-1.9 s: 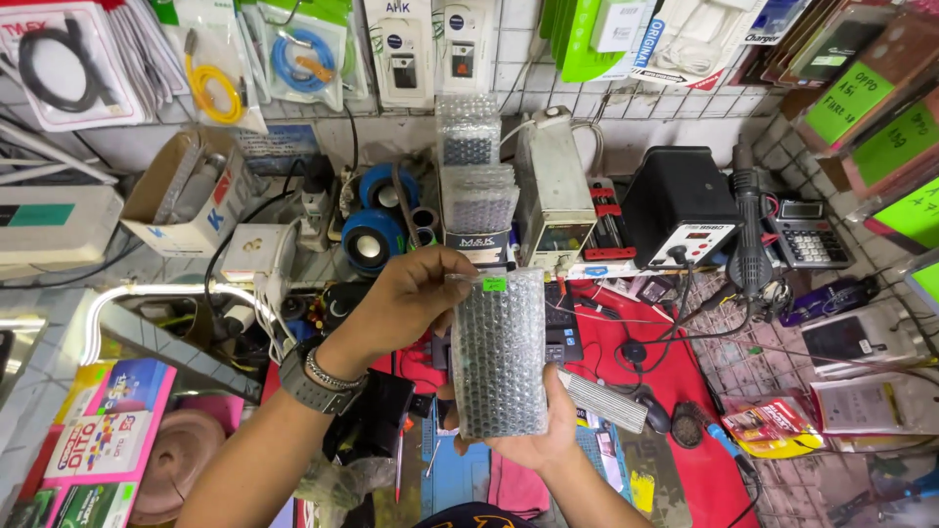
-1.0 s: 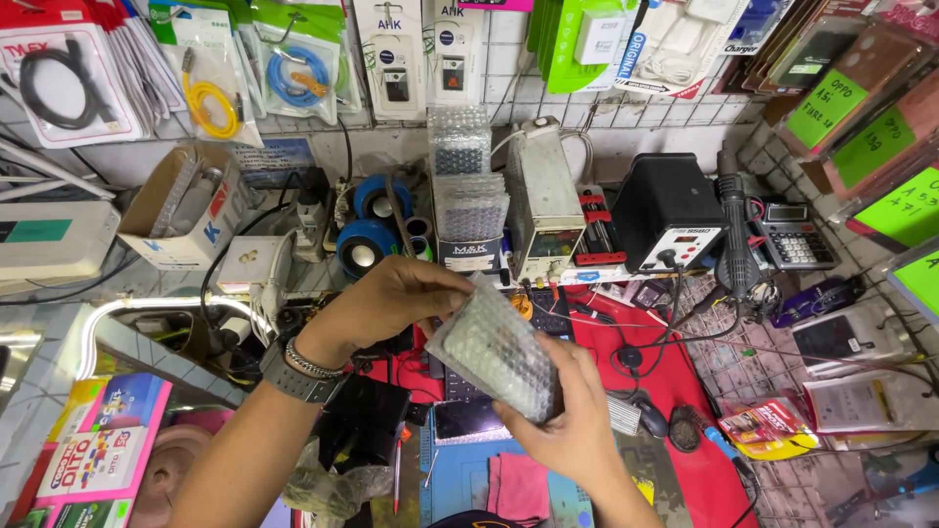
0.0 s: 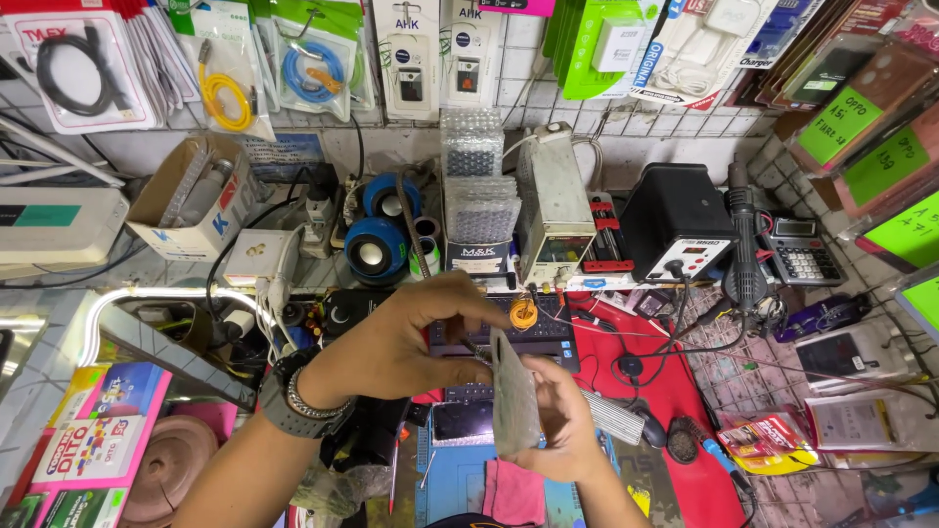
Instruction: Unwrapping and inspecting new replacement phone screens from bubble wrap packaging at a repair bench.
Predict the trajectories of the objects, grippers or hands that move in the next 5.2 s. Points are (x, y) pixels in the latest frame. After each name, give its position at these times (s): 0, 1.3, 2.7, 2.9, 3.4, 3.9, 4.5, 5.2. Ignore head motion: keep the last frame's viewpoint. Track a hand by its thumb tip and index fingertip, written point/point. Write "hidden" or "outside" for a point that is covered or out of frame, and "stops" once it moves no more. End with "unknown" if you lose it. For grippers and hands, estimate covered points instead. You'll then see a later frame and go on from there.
bubble-wrapped phone screen with green sticker: (512, 396) (473, 86) (446, 89) (457, 94) (473, 148) (472, 163) stops
bubble-wrapped phone screen with blue backing: hidden hidden hidden hidden hidden hidden (484, 146) (483, 298)
gooseneck lamp with ribbed silver head: (609, 417) (615, 387) (618, 423) stops
left hand: (488, 380)/(508, 325) (445, 37)/(450, 41) (405, 48)/(407, 42) (418, 50)/(420, 43) (455, 107)/(460, 99) (457, 147)/(459, 139) (466, 123)/(474, 97) (464, 244)/(468, 214)
right hand: (504, 454)/(523, 360) (541, 361)/(527, 352) (484, 182)/(490, 161) (490, 188)/(493, 172) (492, 200)/(493, 189) (504, 188)/(495, 183) (529, 98)/(516, 96) (495, 358)/(485, 368)

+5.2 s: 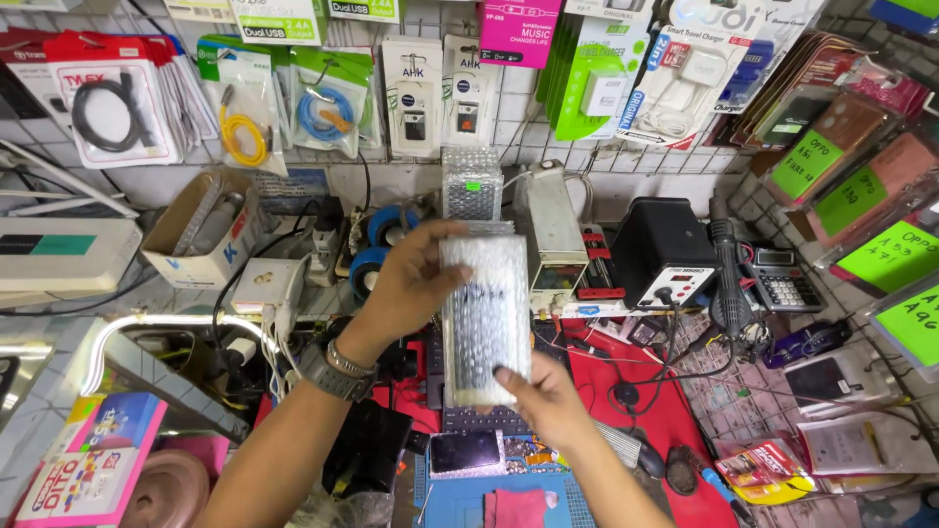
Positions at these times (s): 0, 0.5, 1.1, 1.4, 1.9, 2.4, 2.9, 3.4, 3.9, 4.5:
bubble-wrapped phone screen with blue backing: (486, 320) (493, 389) (502, 384) (505, 378) (497, 384) (498, 382) (496, 383) stops
left hand: (468, 269)/(471, 241) (477, 331)/(476, 326) (469, 310)/(491, 326) (469, 329)/(493, 322) (479, 364)/(473, 362) (472, 359)/(457, 362) (477, 359)/(471, 362) (471, 370)/(476, 376) (466, 378)/(483, 389) (457, 360)/(461, 376)
right hand: (497, 378)/(488, 388) (528, 427)/(499, 412) (520, 459)/(527, 415) (514, 450)/(546, 396) (497, 439)/(544, 370) (495, 430)/(553, 363) (487, 436)/(548, 364) (492, 438)/(539, 366) (498, 440)/(538, 369) (505, 444)/(543, 370)

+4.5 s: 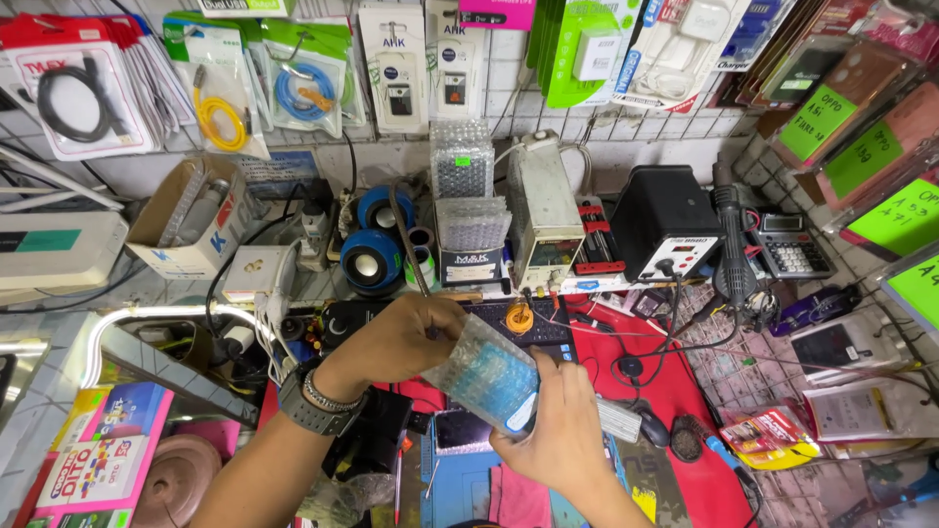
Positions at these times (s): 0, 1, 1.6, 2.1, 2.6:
bubble-wrapped phone screen with blue backing: (487, 375) (486, 372) (485, 376) (516, 398) (516, 421)
left hand: (447, 346)/(450, 363) (457, 314)/(436, 339) (459, 305)/(442, 328) (469, 316)/(480, 314) (475, 348)/(494, 356)
right hand: (501, 427)/(537, 352) (498, 425)/(539, 351) (482, 430)/(508, 364) (563, 428)/(475, 444) (533, 460)/(472, 409)

